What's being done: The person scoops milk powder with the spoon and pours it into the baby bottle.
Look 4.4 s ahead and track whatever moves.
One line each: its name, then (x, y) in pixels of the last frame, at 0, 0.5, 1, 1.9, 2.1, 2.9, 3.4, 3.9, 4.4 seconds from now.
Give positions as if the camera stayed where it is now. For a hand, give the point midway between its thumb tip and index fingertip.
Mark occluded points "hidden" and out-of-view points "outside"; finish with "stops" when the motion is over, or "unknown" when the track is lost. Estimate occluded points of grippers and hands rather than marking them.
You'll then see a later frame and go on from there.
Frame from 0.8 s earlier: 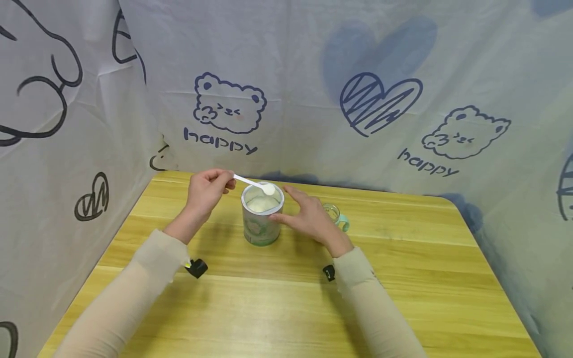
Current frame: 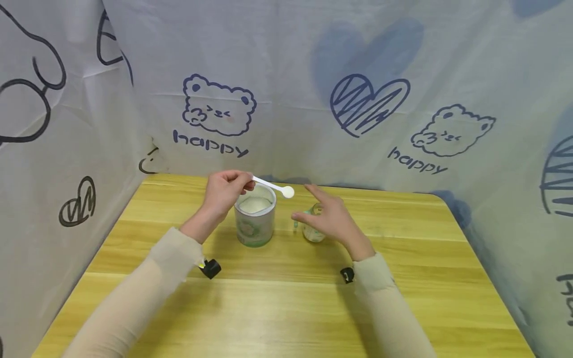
white plastic measuring spoon: (273, 186) (292, 190) (301, 195) (310, 197) (309, 197) (311, 200) (312, 203) (312, 212) (313, 214)
left hand: (253, 177) (271, 182) (282, 186) (292, 187) (292, 188) (298, 191) (303, 199) (304, 212) (303, 219)
right hand: (296, 198) (311, 205) (317, 211) stops

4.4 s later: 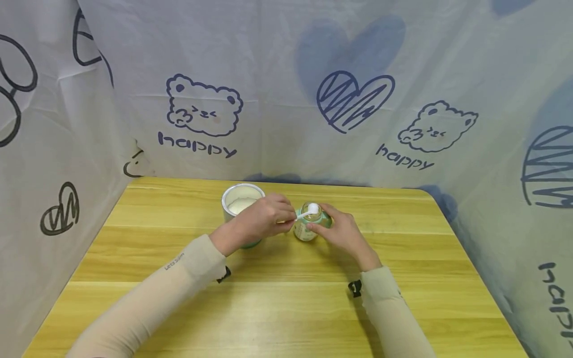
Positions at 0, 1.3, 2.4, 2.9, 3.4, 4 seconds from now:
white plastic measuring spoon: (304, 214) (302, 203) (259, 184) (238, 189) (237, 201) (237, 202)
left hand: (294, 220) (290, 206) (240, 177) (220, 181) (220, 192) (224, 193)

